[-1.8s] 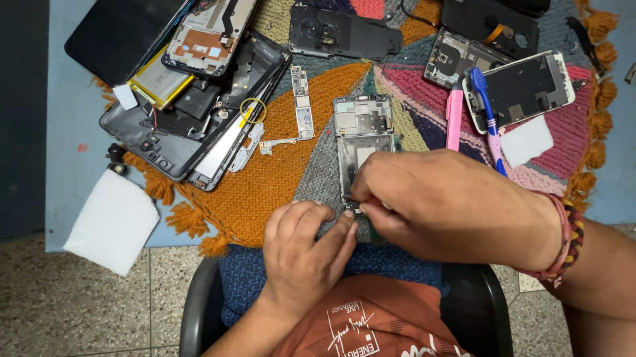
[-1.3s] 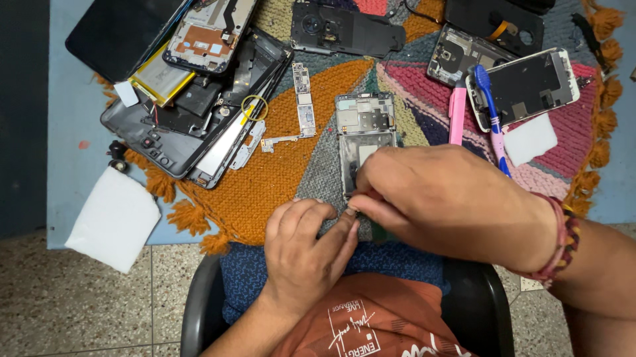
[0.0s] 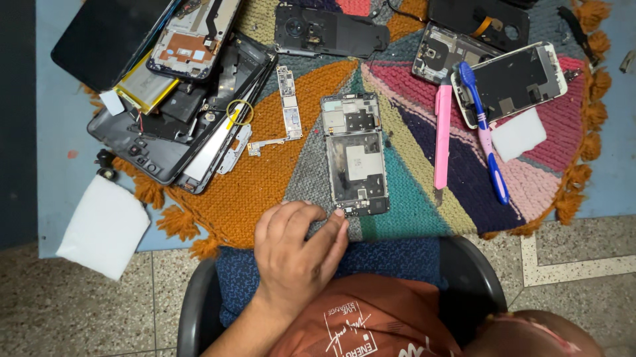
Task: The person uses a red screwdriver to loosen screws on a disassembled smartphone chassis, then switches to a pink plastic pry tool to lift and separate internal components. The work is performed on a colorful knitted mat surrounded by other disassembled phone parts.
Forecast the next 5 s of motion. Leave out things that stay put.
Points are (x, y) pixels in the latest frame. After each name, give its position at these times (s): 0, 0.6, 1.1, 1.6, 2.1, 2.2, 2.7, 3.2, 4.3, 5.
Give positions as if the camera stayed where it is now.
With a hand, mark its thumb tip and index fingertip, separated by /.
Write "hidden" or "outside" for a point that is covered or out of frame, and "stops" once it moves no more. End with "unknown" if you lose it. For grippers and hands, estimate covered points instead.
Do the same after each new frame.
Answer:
open silver smartphone chassis: (355, 155) (355, 155) (359, 156) (359, 164) (360, 169) (360, 170) (366, 175) (366, 171) stops
red screwdriver with white cap: hidden (479, 341) (476, 217) (488, 212) (473, 210) (474, 209) (448, 167) (432, 176) (436, 190) (442, 189)
left hand: (345, 224)/(337, 216) (346, 227)/(339, 216) (385, 236)/(380, 206) (387, 234)/(374, 218) (384, 235)/(359, 227) (381, 234)/(359, 226) (362, 241)/(358, 213) (357, 234)/(355, 208) (358, 232)/(355, 209) (357, 240)/(349, 214)
right hand: outside outside/(472, 332) (523, 211)/(491, 208) (475, 208)/(493, 210) (480, 220)/(449, 198) (476, 222)/(445, 197) (410, 181)/(425, 168) (401, 186)/(414, 179) (411, 193)/(417, 189) (419, 187)/(422, 185)

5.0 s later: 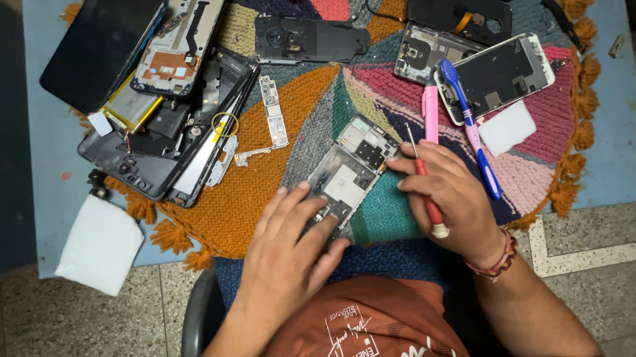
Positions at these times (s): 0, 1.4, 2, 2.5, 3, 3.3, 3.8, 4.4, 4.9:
open silver smartphone chassis: (350, 172) (343, 157) (328, 177) (315, 171) (318, 176) (317, 176) (321, 179) stops
red screwdriver with white cap: (426, 186) (436, 198) (439, 194) (428, 191) (419, 175) (424, 166) (429, 176) (422, 178) (420, 179)
left hand: (343, 243)/(333, 218) (346, 232)/(341, 216) (317, 233)/(307, 219) (349, 235)/(338, 195) (375, 248)/(350, 188) (375, 248)/(349, 188) (371, 246)/(352, 193) (368, 245)/(352, 196) (368, 238)/(357, 192)
right hand: (405, 185)/(405, 184) (428, 200)/(441, 190) (425, 195)/(441, 185) (409, 190)/(423, 181) (400, 172)/(412, 166) (405, 164)/(416, 156) (408, 171)/(420, 166) (402, 176)/(411, 169) (400, 177)/(410, 172)

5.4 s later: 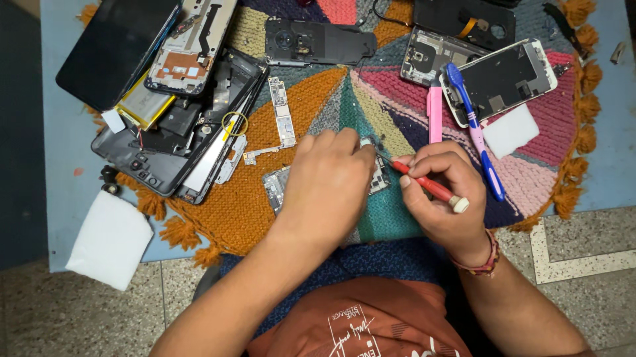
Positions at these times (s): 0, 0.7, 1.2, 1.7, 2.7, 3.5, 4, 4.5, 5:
small pale green phone component: (366, 142) hidden hidden hidden hidden hidden (295, 124) stops
left hand: (365, 170)/(366, 160) (367, 162)/(367, 156) (364, 158)/(367, 152) (362, 159)/(367, 150) (361, 146)/(362, 131) (298, 129)/(305, 120) (332, 188)/(329, 167) (344, 226)/(337, 196) (342, 226)/(338, 200)

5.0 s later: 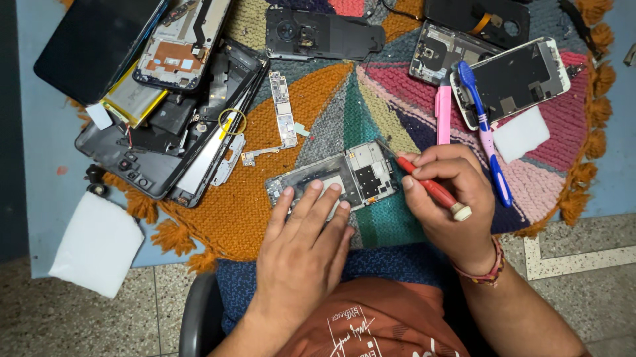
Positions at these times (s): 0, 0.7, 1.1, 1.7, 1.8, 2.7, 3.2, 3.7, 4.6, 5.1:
open silver smartphone chassis: (332, 182) (329, 181) (323, 179) (334, 189) (336, 190) (333, 188) (333, 187) (338, 184) (356, 189) (358, 166)
red screwdriver with white cap: (426, 182) (450, 190) (470, 203) (468, 218) (466, 218) (457, 212) (455, 213) (479, 209) (452, 149) (452, 149)
pink utility knife: (443, 122) (443, 122) (443, 122) (443, 122) (443, 122) (443, 122) (443, 122) (443, 122) (443, 137) (475, 146)
left hand: (349, 233)/(345, 206) (320, 242)/(328, 213) (348, 236)/(353, 204) (382, 255)/(366, 219) (380, 252)/(366, 220) (378, 250)/(365, 221) (378, 251)/(365, 221) (394, 254)/(365, 231) (398, 258)/(391, 214) (368, 239)/(377, 200)
right hand: (406, 180)/(420, 173) (426, 180)/(446, 174) (445, 185)/(447, 177) (423, 200)/(439, 200) (420, 200)/(437, 201) (414, 196)/(431, 200) (414, 197)/(431, 201) (445, 188)/(457, 189) (432, 174)/(456, 151) (466, 178)/(472, 154)

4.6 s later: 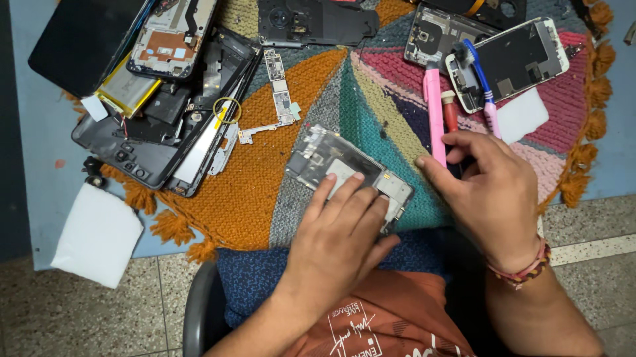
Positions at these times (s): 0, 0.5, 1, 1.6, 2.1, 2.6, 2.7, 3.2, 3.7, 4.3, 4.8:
open silver smartphone chassis: (349, 177) (350, 153) (336, 140) stops
pink utility knife: (435, 121) (468, 129) (460, 244) (439, 251) (438, 250) (439, 250) (438, 250) (437, 250) (434, 251) (420, 254) (419, 252)
left hand: (393, 244)/(385, 200) (362, 226)/(371, 187) (344, 221)/(359, 182) stops
right hand: (426, 160)/(450, 135) (461, 162)/(465, 138) (409, 229)/(421, 224) (396, 228)/(408, 228) (395, 230)/(407, 229) (396, 230)/(408, 228) (396, 229)/(407, 227) (394, 230)/(405, 228) (393, 232)/(403, 230) (389, 235)/(398, 238) (391, 235)/(398, 235)

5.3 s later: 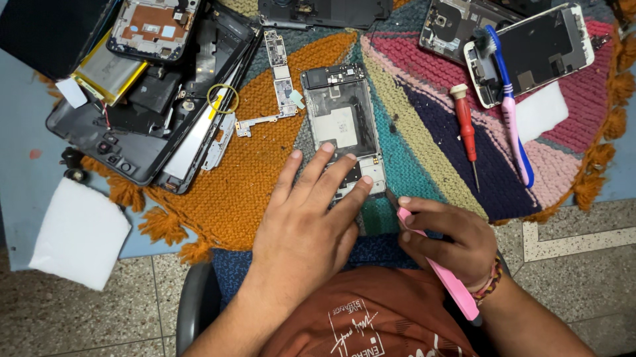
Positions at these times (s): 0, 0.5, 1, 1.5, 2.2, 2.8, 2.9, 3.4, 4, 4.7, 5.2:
pink utility knife: (434, 261) (456, 257) (455, 255) (455, 256) (456, 257) (441, 250) (444, 252) (459, 253) (483, 218) (473, 240) (473, 239)
right hand: (397, 233)/(410, 239) (401, 232)/(415, 230) (403, 227)/(416, 224) (404, 229)/(417, 229) (403, 229)/(419, 230) (399, 223)/(409, 221) (401, 221)/(413, 220) (410, 212)/(424, 212) (415, 195)/(428, 190) (413, 209)/(437, 208) (412, 210)/(436, 211)

